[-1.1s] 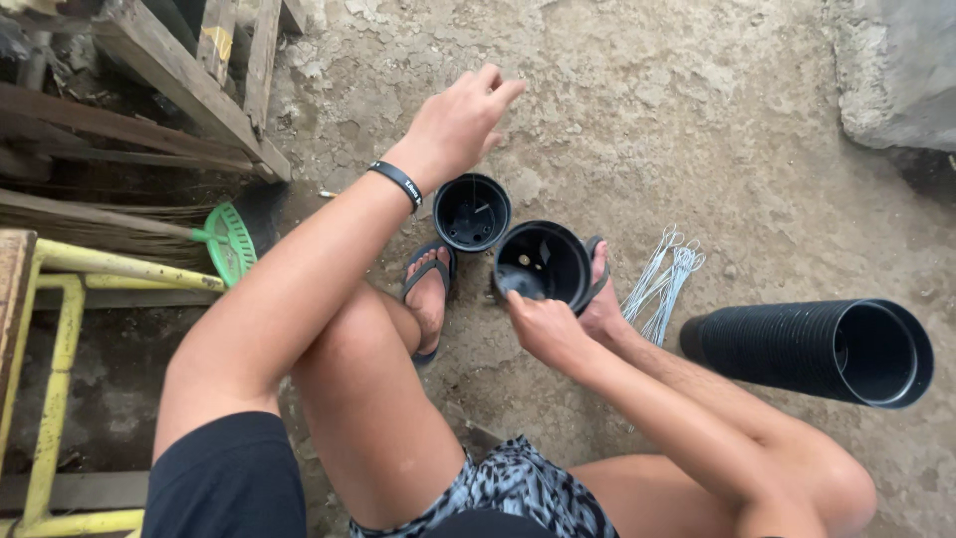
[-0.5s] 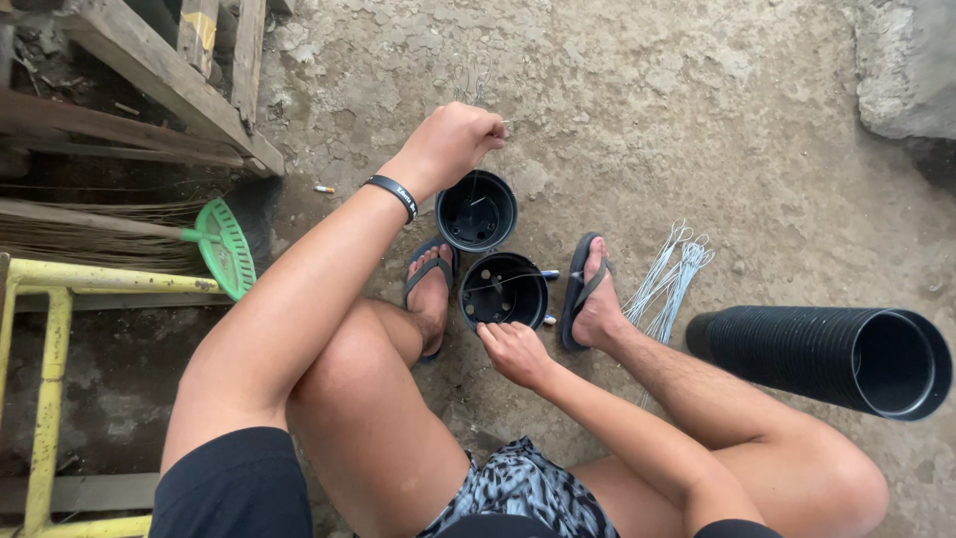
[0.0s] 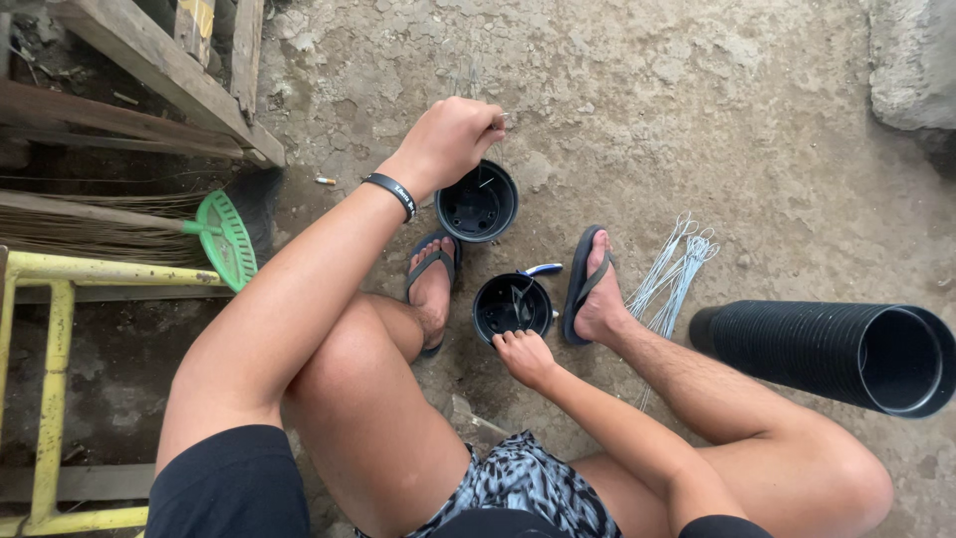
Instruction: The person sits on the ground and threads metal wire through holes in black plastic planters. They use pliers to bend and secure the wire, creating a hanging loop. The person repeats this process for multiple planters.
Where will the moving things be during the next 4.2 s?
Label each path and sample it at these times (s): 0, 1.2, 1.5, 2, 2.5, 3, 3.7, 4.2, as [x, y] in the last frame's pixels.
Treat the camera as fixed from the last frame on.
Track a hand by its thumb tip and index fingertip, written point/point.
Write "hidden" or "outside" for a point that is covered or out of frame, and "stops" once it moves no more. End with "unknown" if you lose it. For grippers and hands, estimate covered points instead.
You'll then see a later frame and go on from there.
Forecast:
black plastic planter with wire hanger: [512, 311] [480, 197] [485, 213] [495, 355] [496, 363] stops
left hand: [501, 135]/[495, 131] [491, 109]/[483, 107] [496, 110]/[486, 104] [503, 113]/[486, 108] [440, 83]/[427, 59] [461, 104]/[458, 61] [458, 106]/[460, 76] [457, 106]/[468, 79]
right hand: [502, 351]/[496, 339] [445, 238]/[458, 238] [458, 269]/[461, 264] [495, 402]/[493, 375] [487, 255]/[486, 228] [456, 242]/[459, 238] [468, 250]/[468, 241] [454, 248]/[462, 246]

